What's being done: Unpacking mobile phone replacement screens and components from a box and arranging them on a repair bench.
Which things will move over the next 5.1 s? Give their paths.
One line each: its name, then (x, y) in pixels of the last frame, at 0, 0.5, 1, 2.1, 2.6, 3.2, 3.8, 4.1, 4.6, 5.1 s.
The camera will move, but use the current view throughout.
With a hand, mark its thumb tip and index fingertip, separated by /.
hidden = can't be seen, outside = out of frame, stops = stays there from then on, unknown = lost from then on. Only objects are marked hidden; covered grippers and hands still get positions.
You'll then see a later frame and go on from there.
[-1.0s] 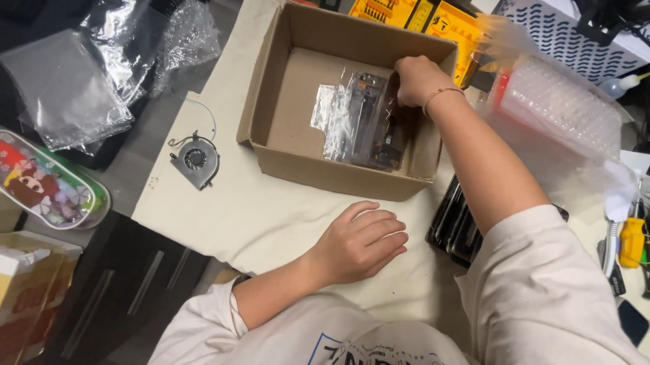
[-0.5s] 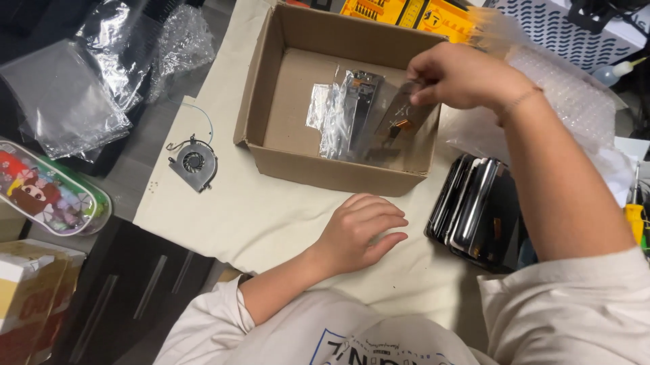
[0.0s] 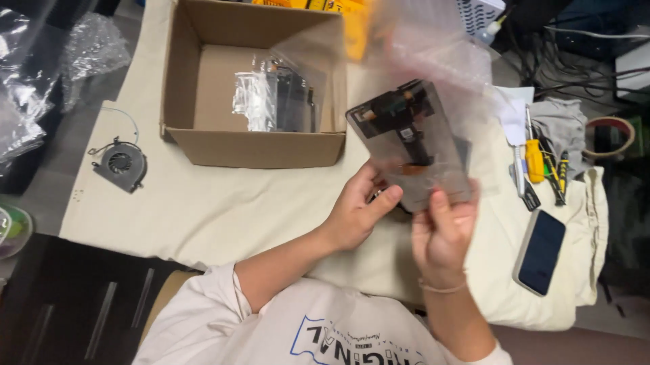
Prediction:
phone replacement screen with grey back and orange flex cable: (408, 145) (387, 225) (378, 203) (364, 206) (370, 214) (381, 222) (382, 212) (384, 213) (400, 223) (431, 228)
clear plastic sleeve: (404, 134) (412, 227) (405, 205) (396, 209) (386, 215) (388, 222) (388, 212) (384, 212) (370, 207) (350, 204)
left hand: (399, 190)/(401, 159) (376, 225)/(385, 219) (345, 189)/(306, 192) (319, 189)/(320, 180) (326, 199)/(327, 191) (327, 203)/(331, 190) (323, 182)/(334, 175) (322, 182)/(336, 169) (297, 171)/(312, 162) (271, 171)/(287, 160)
right hand: (438, 192)/(459, 176) (490, 216)/(513, 202) (483, 212)/(493, 219) (492, 226)/(480, 221) (431, 234)/(433, 224) (433, 240)/(443, 231) (428, 236)/(436, 229) (444, 232)/(448, 226) (459, 237)/(459, 230) (489, 248)/(489, 241)

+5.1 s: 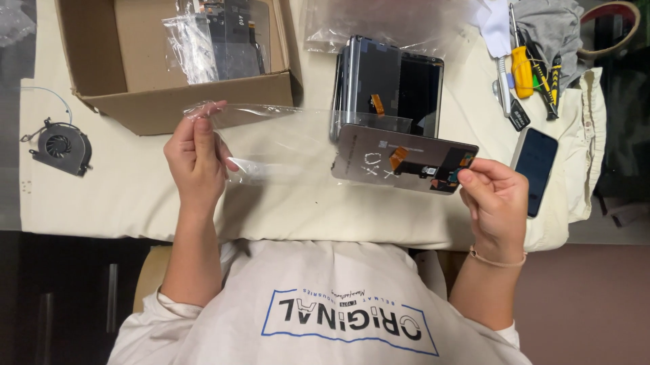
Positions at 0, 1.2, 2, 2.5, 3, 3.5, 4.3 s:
phone replacement screen with grey back and orange flex cable: (403, 160) (387, 184) (380, 178) (380, 178) (380, 178) (377, 175) (395, 212)
clear plastic sleeve: (300, 145) (210, 141) outside outside outside hidden hidden
left hand: (197, 119)/(219, 105) (100, 207)/(109, 166) outside outside outside (331, 165)/(334, 169) (351, 229)/(354, 226)
right hand: (463, 171)/(464, 164) (430, 194)/(431, 192) (470, 5)/(473, 2) outside (531, 50)/(533, 46) (420, 182)/(421, 178) (448, 215)/(449, 209)

